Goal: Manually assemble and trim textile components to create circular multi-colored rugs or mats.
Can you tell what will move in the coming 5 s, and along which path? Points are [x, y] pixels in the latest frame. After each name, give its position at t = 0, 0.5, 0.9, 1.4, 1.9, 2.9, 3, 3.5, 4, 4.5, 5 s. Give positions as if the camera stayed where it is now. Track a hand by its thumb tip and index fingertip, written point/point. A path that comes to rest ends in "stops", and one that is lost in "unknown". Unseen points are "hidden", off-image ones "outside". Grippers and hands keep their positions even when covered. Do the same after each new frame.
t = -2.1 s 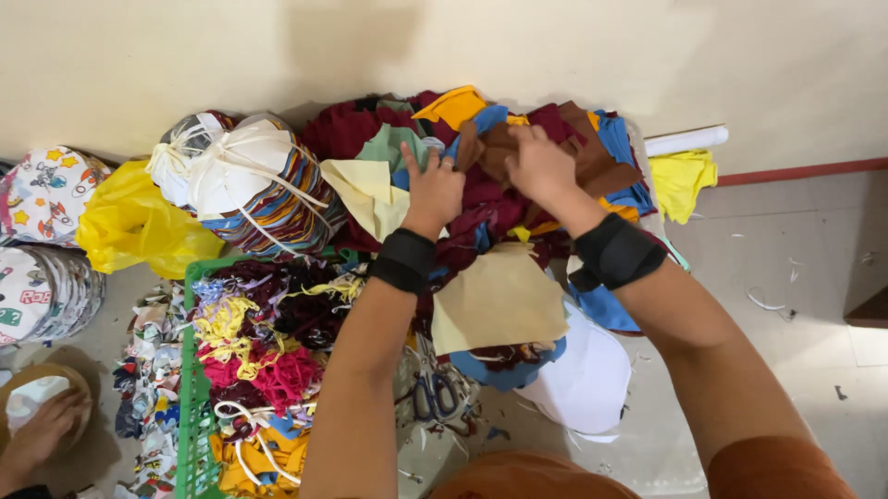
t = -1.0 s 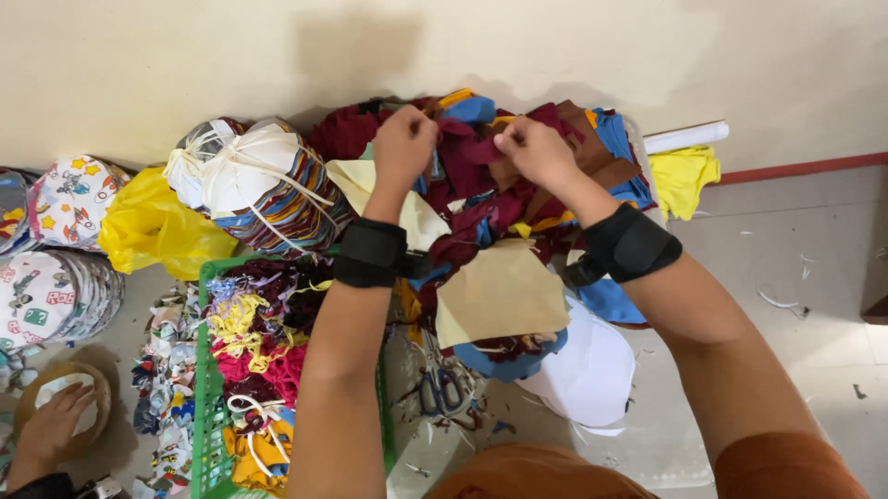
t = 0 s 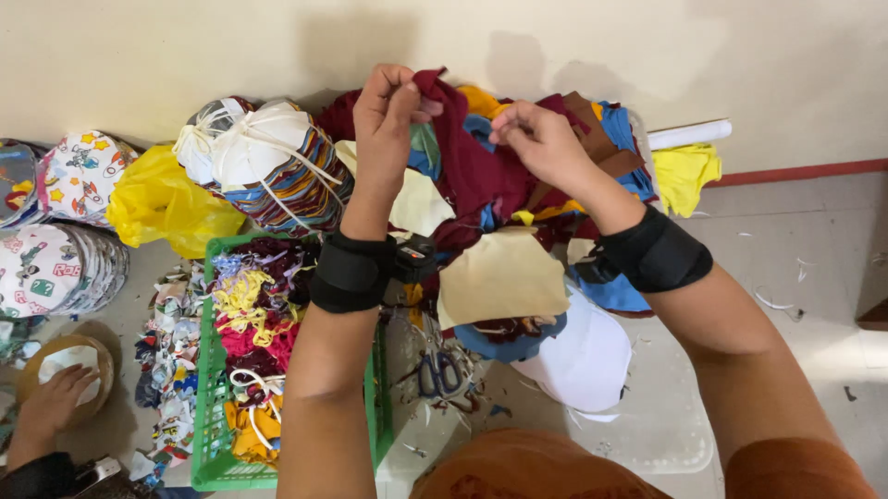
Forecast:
maroon fabric strip: [469, 155] [500, 167] [527, 189] [538, 230] [539, 253] [516, 294] [515, 300] [513, 306] [510, 308] [504, 309] [486, 312]
left hand: [411, 85]/[417, 82] [496, 158]/[488, 135] [505, 205]/[503, 199] [488, 228]/[488, 226] [454, 264]/[453, 263] [444, 280]/[443, 287] [448, 283]/[445, 290] [449, 291]/[445, 294] [452, 294]/[446, 295] [451, 294]/[442, 294] [507, 327]/[502, 288]
right hand: [501, 130]/[496, 127] [492, 156]/[499, 144] [543, 144]/[567, 168] [600, 162]/[603, 183] [628, 204]/[623, 221] [586, 306]/[588, 263] [586, 311]/[587, 264] [583, 321]/[583, 271] [574, 318]/[578, 269] [569, 314]/[581, 266] [515, 333]/[521, 283]

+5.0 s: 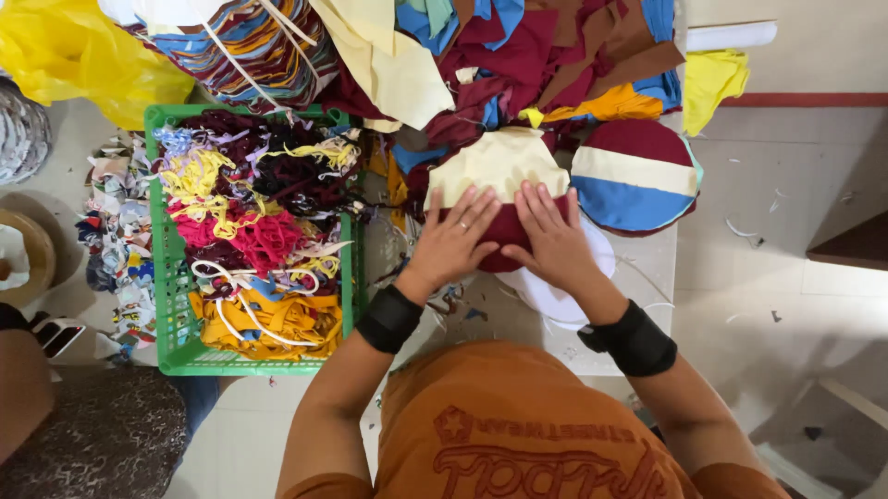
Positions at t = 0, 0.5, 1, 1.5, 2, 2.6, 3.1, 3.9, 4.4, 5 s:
blue-handled scissors: [429, 277] [429, 277] [429, 277] [429, 277] [429, 277] [413, 268] [411, 270] [477, 332] [483, 328] [502, 302]
left hand: [496, 245]/[497, 202] [482, 229]/[470, 182] [496, 208]/[488, 165] [468, 217]/[447, 174] [440, 299]/[430, 286] [431, 280]/[406, 276] [413, 282]/[403, 284] [483, 364]/[489, 337] [514, 366]/[507, 317] [539, 331]/[518, 283]
right hand: [504, 252]/[518, 197] [499, 244]/[517, 182] [497, 219]/[522, 160] [491, 229]/[503, 173] [472, 239]/[463, 199] [466, 249]/[461, 198] stops

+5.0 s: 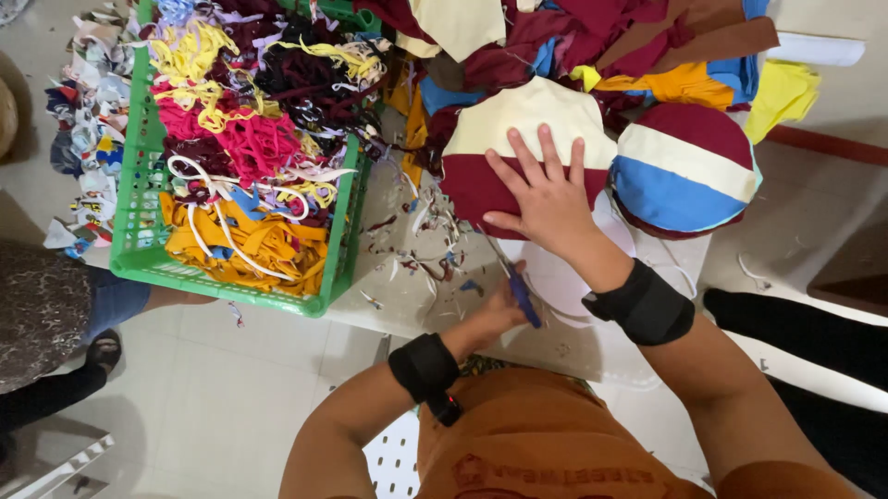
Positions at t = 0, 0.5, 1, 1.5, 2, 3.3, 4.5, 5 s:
maroon fabric strip: [505, 194] [505, 194] [505, 194] [505, 194] [505, 194] [511, 200] [529, 201] [529, 201]
blue-handled scissors: [513, 279] [515, 270] [513, 262] [508, 253] [506, 258] [479, 242] [470, 243] [471, 217]
left hand: [537, 320]/[523, 266] [541, 302]/[529, 268] [542, 292]/[525, 256] [538, 284]/[523, 251] [534, 293]/[529, 269] [495, 278]/[496, 258] [480, 286]/[486, 255] [475, 253]/[479, 235]
right hand: [485, 220]/[489, 154] [487, 220]/[488, 156] [486, 221]/[488, 157] [489, 221]/[490, 156] [490, 222]/[490, 157] [498, 220]/[500, 156] [473, 184]/[472, 134] [477, 184]/[481, 130]

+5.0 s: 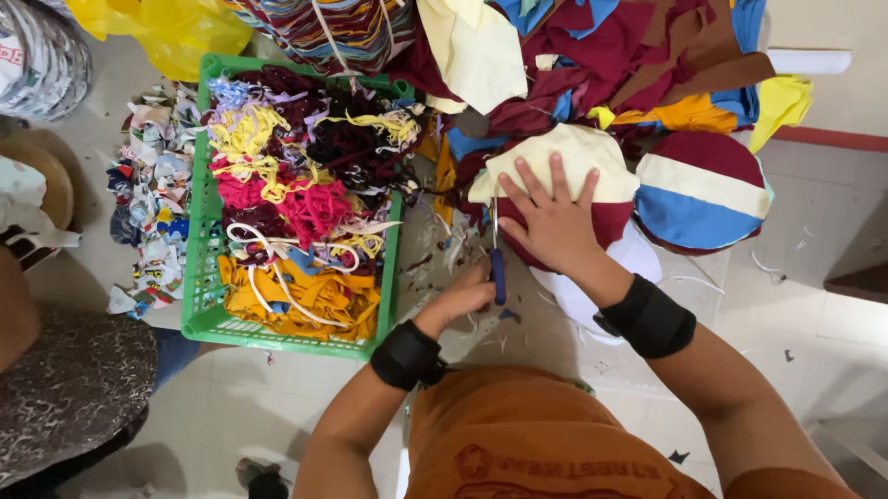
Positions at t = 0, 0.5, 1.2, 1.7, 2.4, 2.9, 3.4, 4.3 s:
blue-handled scissors: [497, 254] [492, 244] [488, 227] [485, 234] [482, 241] [487, 231] [485, 218] [454, 210]
left hand: [504, 288]/[505, 269] [494, 275]/[492, 267] [492, 255]/[499, 252] [488, 267]/[495, 261] [485, 279]/[492, 264] [488, 265]/[496, 252] [489, 237]/[490, 246] [478, 239]/[481, 224]
right hand: [502, 225]/[503, 176] [502, 225]/[503, 176] [503, 226]/[506, 176] [504, 226]/[506, 176] [498, 223]/[504, 170] [500, 223]/[510, 165] [500, 224]/[508, 165] [584, 201]/[625, 152]

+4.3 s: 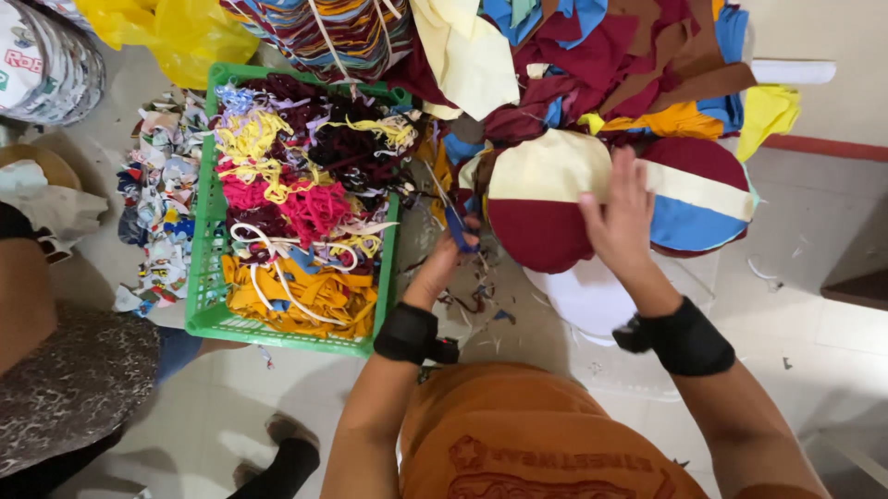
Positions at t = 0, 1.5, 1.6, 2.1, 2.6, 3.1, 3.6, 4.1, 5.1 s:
maroon fabric strip: [544, 233] [592, 216] [592, 216] [592, 216] [592, 216] [592, 216] [592, 216] [592, 216] [577, 208]
blue-handled scissors: [450, 212] [493, 289] [502, 288] [505, 278] [489, 264] [483, 249] [479, 233] [470, 243] [463, 244]
left hand: [473, 240]/[476, 226] [514, 330]/[503, 295] [521, 329]/[507, 301] [517, 310]/[518, 287] [494, 295]/[497, 278] [485, 279]/[490, 263] [483, 259]/[491, 254] [481, 277]/[488, 268] [483, 272]/[484, 257]
right hand: [574, 202]/[612, 156] [497, 222]/[488, 193] [496, 222]/[486, 192] [491, 221]/[484, 190] [491, 222]/[488, 185] [492, 222]/[489, 184] [494, 223]/[492, 185] [496, 224]/[493, 185] [632, 182]/[599, 175]

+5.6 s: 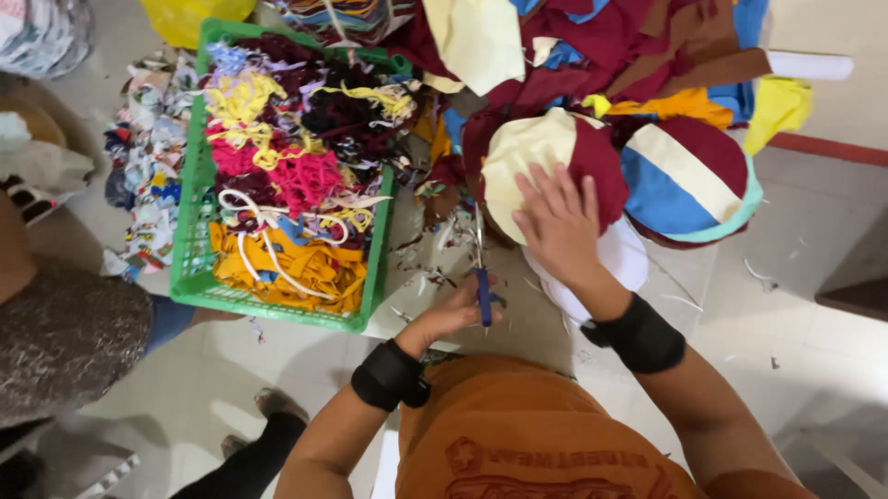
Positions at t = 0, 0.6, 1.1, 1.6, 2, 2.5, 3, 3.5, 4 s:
maroon fabric strip: [599, 173] [595, 198] stops
blue-handled scissors: [481, 273] [454, 250] [459, 239] [458, 234] stops
maroon, cream and blue round mat: [687, 177] [671, 182] [672, 182] [676, 181] [690, 189] [694, 190] [687, 184] [695, 193] [693, 195]
left hand: [497, 314]/[494, 278] [479, 289]/[472, 253] [485, 277]/[476, 245] [480, 271]/[475, 242] stops
right hand: [518, 213]/[523, 177] [699, 213]/[716, 216] [687, 211]/[702, 216] [684, 207]/[703, 211] [710, 216]/[725, 215] [712, 210]/[708, 216] [704, 202]/[707, 211] [712, 216]/[716, 222] [713, 215]/[712, 219]

